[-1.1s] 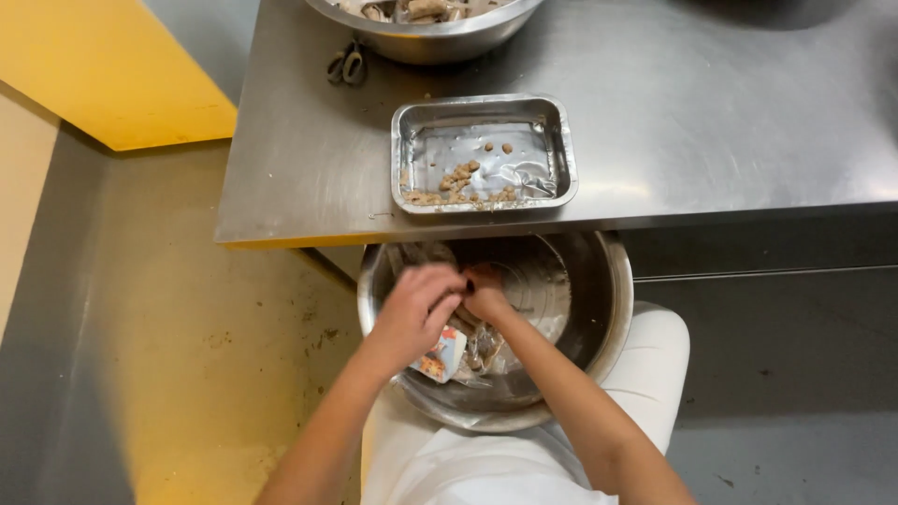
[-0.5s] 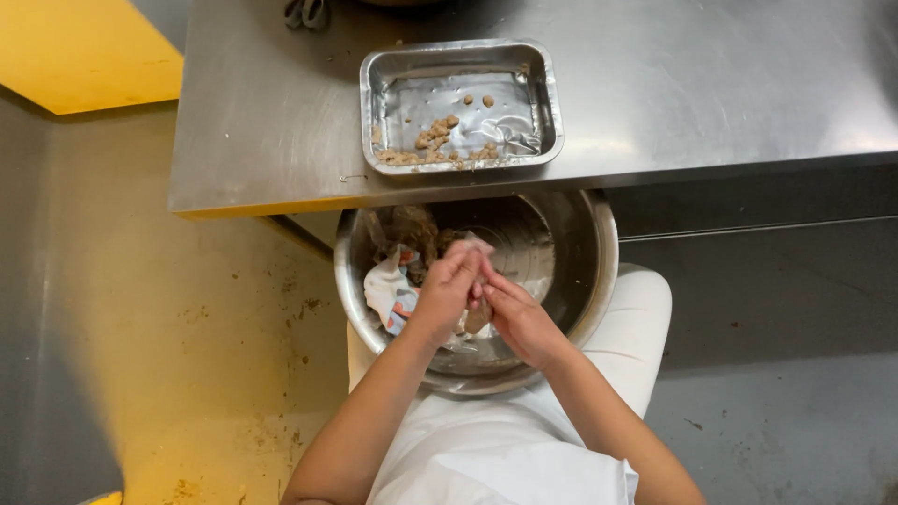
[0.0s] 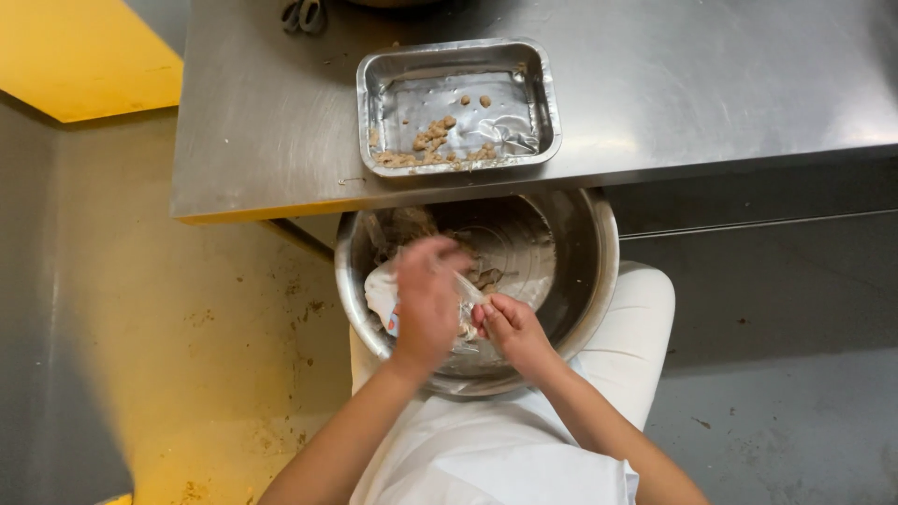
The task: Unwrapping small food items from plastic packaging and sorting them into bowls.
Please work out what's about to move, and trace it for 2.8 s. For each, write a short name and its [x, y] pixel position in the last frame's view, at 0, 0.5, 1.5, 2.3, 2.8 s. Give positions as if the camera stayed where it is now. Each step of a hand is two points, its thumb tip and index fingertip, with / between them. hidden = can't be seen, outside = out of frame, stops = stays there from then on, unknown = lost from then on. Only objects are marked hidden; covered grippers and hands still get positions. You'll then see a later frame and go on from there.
clear plastic wrapper with brown food: [470, 300] [520, 316] [479, 306] [465, 333] [504, 301]
left hand: [448, 269]/[454, 240] [505, 313]/[499, 300] [478, 275]/[490, 283] [380, 205]/[360, 184] [356, 219]/[372, 206]
right hand: [482, 302]/[473, 321] [536, 315]/[534, 328] [493, 313]/[498, 320] [476, 326]/[476, 326] [527, 290]/[523, 292]

